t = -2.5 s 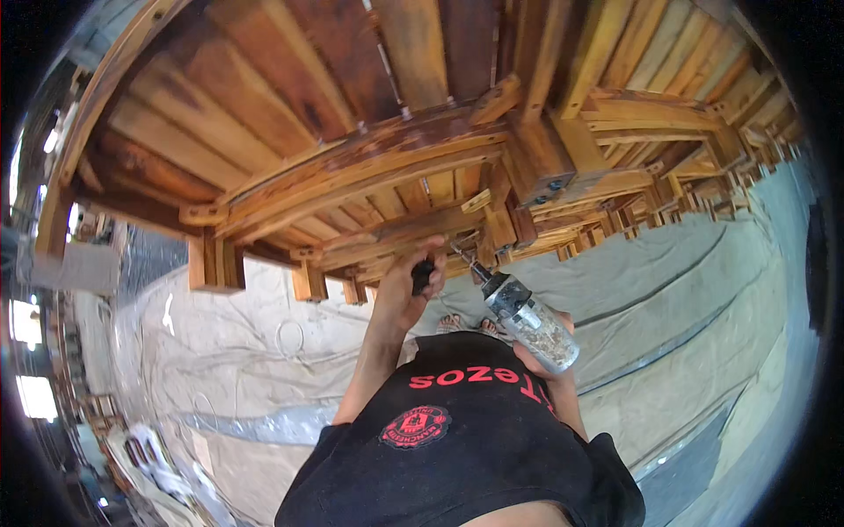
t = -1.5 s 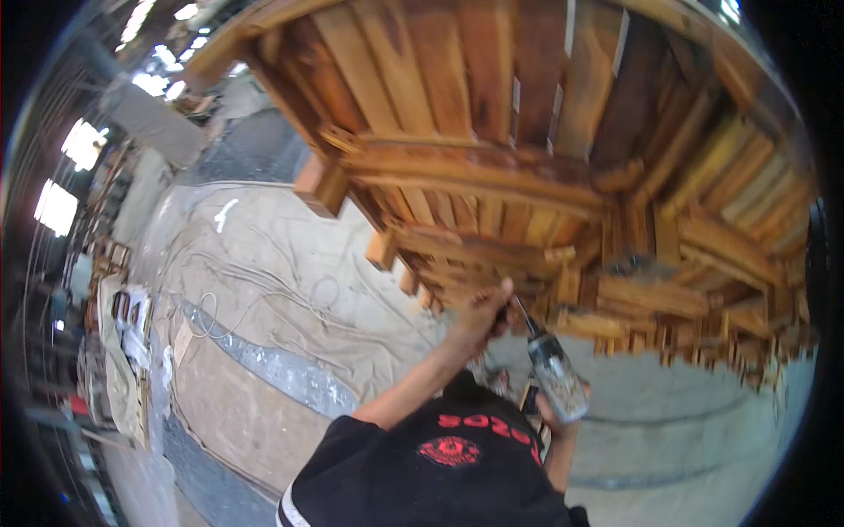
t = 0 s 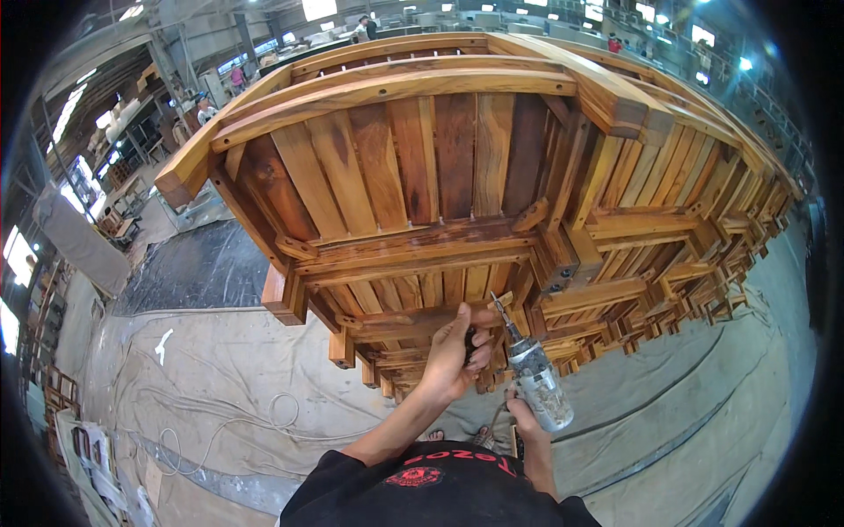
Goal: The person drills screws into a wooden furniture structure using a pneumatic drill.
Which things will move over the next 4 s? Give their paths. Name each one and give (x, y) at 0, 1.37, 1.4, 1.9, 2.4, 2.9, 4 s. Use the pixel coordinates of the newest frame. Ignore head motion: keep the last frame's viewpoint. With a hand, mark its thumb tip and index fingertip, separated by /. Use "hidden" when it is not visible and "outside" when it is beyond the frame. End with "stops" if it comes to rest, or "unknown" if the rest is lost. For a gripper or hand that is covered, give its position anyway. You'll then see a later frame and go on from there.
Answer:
silver pneumatic drill: (538, 383) (529, 413) (530, 413) (554, 413) (587, 370) (685, 275) (717, 260)
handful of black screw-in feet: (470, 345) (461, 352) (462, 351) (492, 346) (540, 293) hidden hidden
black screw-in foot: hidden hidden hidden hidden (555, 281) (624, 138) (633, 133)
left hand: (464, 308)/(490, 318) (479, 319)/(487, 333) (480, 320)/(488, 333) (514, 319)/(519, 329) (564, 261)/(570, 277) (632, 155)/(648, 150) (553, 127)/(544, 114)
right hand: (509, 402)/(513, 392) (510, 431)/(515, 414) (510, 431)/(515, 414) (527, 426)/(535, 408) (562, 385)/(574, 365) (644, 304)/(661, 280) (685, 293)/(695, 266)

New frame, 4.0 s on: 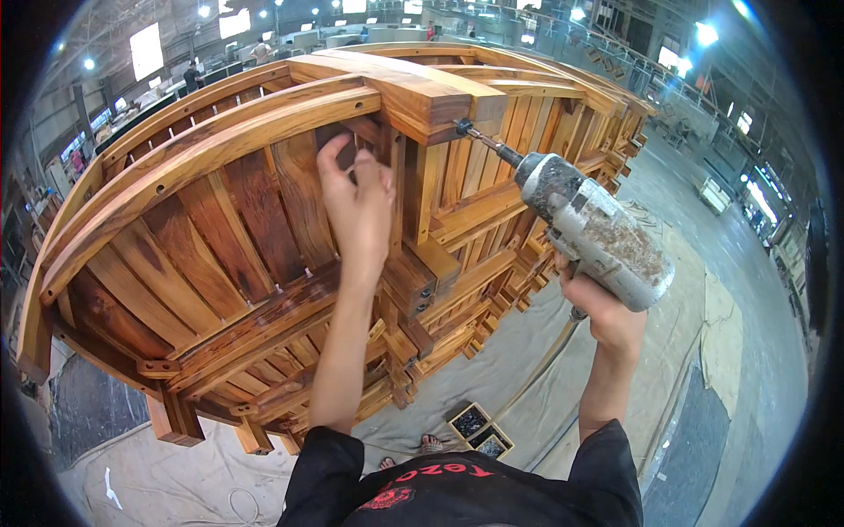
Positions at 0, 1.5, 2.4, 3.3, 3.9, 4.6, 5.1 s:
silver pneumatic drill: (593, 233) (594, 224) (589, 216) (594, 201) (441, 438) outside (314, 516)
handful of black screw-in feet: hidden hidden hidden (349, 436) (333, 473) outside (270, 504)
black screw-in foot: (463, 126) (464, 123) (462, 119) (474, 112) (486, 107) hidden hidden
left hand: (368, 152)/(357, 138) (378, 146)/(363, 133) (377, 151)/(361, 134) (333, 413)/(351, 416) (329, 461)/(337, 453) (323, 512)/(335, 506) (267, 495)/(276, 484)
right hand: (567, 278)/(569, 249) (569, 275)/(570, 242) (569, 272)/(565, 238) (569, 269)/(566, 229) (435, 475)/(435, 447) outside outside/(312, 525)

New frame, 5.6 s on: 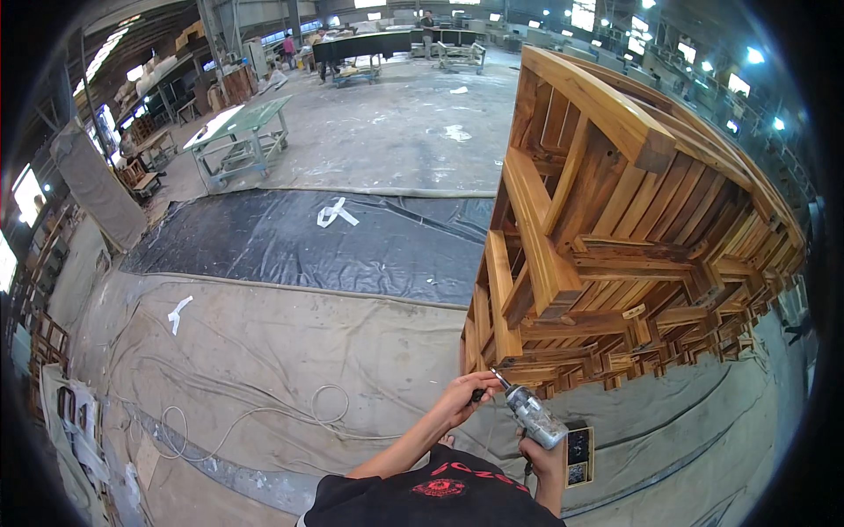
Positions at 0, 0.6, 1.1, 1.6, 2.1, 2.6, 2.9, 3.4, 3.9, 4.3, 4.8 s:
silver pneumatic drill: (535, 416) (535, 427) (545, 428) (550, 422) (559, 428) (566, 432) (565, 439) (565, 439) (572, 445) stops
handful of black screw-in feet: (477, 394) (480, 408) (482, 407) (491, 394) (505, 402) (518, 410) (527, 414) (534, 421) (519, 434) (470, 450) (480, 421)
left hand: (486, 379)/(495, 374) (487, 388)/(496, 388) (488, 382)/(496, 391) (492, 362)/(502, 376) (510, 366)/(519, 380) (522, 365)/(532, 379) (530, 373)/(540, 384) (531, 380)/(549, 380) (513, 393)/(530, 396) (471, 431)/(485, 428) (484, 405)/(497, 401)
right hand: (519, 445)/(525, 422) (524, 454)/(526, 440) (531, 456)/(532, 438) (532, 451)/(536, 432) (541, 458)/(544, 437) (545, 462)/(554, 434) (544, 463)/(548, 451) (540, 461)/(542, 446) (540, 469)/(543, 451) (547, 467)/(549, 452) (548, 469)/(550, 449)

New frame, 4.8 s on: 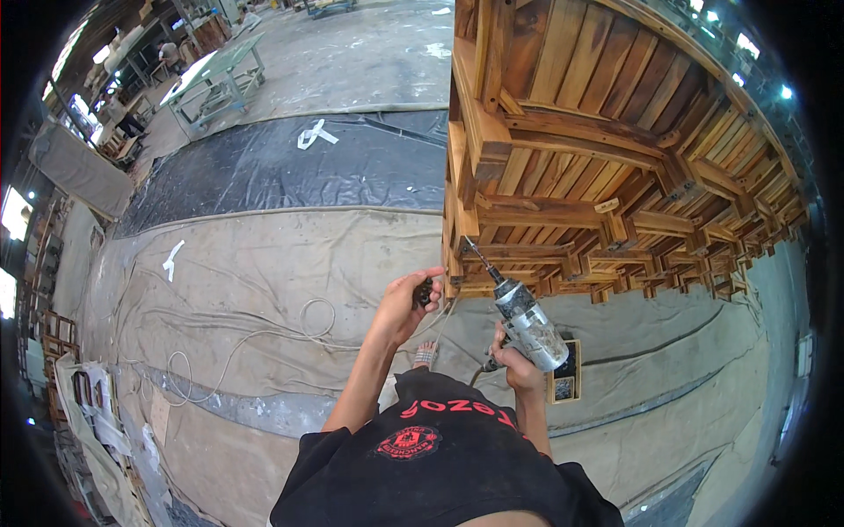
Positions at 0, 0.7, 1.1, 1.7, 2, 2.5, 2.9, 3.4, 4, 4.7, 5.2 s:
silver pneumatic drill: (530, 327) (513, 334) (500, 333) (505, 326) (503, 320) (511, 318) (525, 310) (583, 244) (654, 168) (681, 147) (688, 140)
handful of black screw-in feet: (423, 292) (409, 284) (403, 275) (407, 285) (408, 280) (419, 271) (440, 254) hidden hidden hidden hidden
black screw-in foot: hidden hidden hidden hidden hidden hidden (455, 231) (527, 103) (566, 6) outside outside
left hand: (425, 273)/(441, 271) (411, 246)/(428, 259) (409, 237)/(424, 253) (424, 249)/(432, 258) (423, 246)/(431, 254) (438, 238)/(446, 250) (462, 220)/(470, 233) (521, 97)/(547, 107) (554, 1)/outside (489, 36)/(496, 23) (496, 43)/(497, 28)
right hand: (500, 353)/(501, 328) (490, 361)/(491, 332) (478, 358)/(477, 343) (486, 358)/(483, 334) (484, 353)/(481, 333) (490, 350)/(492, 326) (496, 336)/(503, 317) (555, 251)/(570, 230) (592, 195)/(630, 167) (630, 181)/(647, 153) (637, 177)/(653, 144)

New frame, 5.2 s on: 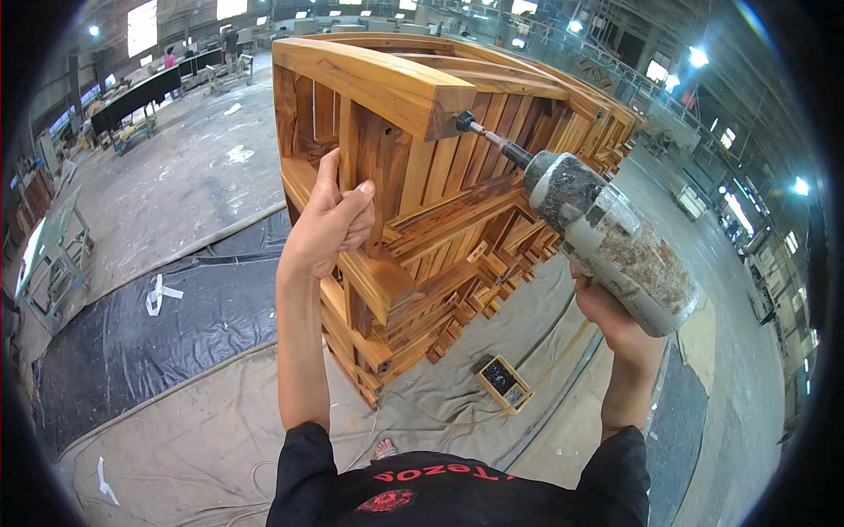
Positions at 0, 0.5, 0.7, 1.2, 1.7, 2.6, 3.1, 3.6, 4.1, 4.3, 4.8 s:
silver pneumatic drill: (612, 242) (597, 235) (592, 238) (590, 230) (584, 232) (437, 403) (430, 398) (444, 398) (439, 405) stops
handful of black screw-in feet: hidden hidden hidden hidden hidden (365, 435) (369, 428) (385, 423) (387, 425) (387, 429) (379, 428)
black screw-in foot: (464, 121) (454, 118) (454, 116) (452, 115) (457, 116) (447, 113) stops
left hand: (370, 187)/(353, 156) (373, 189)/(346, 156) (370, 187)/(348, 155) (368, 189)/(343, 154) (371, 190)/(346, 155) (360, 423)/(361, 411) (362, 414)/(365, 402) (385, 412)/(387, 399) (380, 412)/(387, 407) (377, 416)/(384, 409) (371, 415)/(377, 411)
right hand: (575, 293)/(583, 259) (566, 291)/(579, 252) (564, 292)/(580, 250) (558, 294)/(575, 247) (555, 291)/(575, 248) (451, 422)/(445, 408) (443, 424)/(434, 402) (456, 421)/(446, 412) (453, 430)/(441, 416) stops

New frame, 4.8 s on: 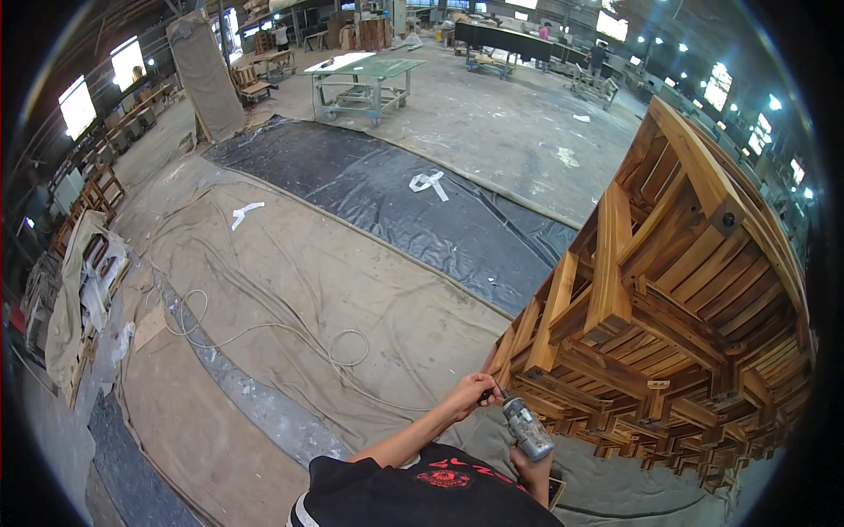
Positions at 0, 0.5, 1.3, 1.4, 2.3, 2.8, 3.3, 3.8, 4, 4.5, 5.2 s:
silver pneumatic drill: (527, 428) (538, 422) (554, 417) (552, 420) (545, 454) (545, 459) (547, 458) (539, 456) (541, 454) (548, 452) (577, 420)
handful of black screw-in feet: (485, 395) (485, 384) hidden hidden (499, 390) (521, 389) (526, 387) (527, 381) (528, 386) (536, 387) hidden
black screw-in foot: hidden hidden hidden hidden hidden hidden hidden (544, 373) (546, 377) (555, 379) (606, 342)
left hand: (495, 382)/(500, 385) (500, 362)/(505, 371) (523, 346)/(532, 357) (524, 348)/(536, 357) (515, 368)/(518, 378) (537, 367)/(542, 374) (543, 365)/(547, 375) (547, 361)/(549, 376) (550, 365)/(550, 380) (559, 366)/(557, 382) (605, 338)/(609, 351)
right hand: (512, 452)/(519, 435) (521, 448)/(525, 433) (524, 439)/(527, 427) (522, 440)/(528, 426) (519, 466)/(529, 453) (519, 469)/(526, 462) (521, 468)/(529, 460) (514, 468)/(526, 456) (516, 466)/(527, 456) (526, 464)/(533, 457) (564, 429)/(581, 417)

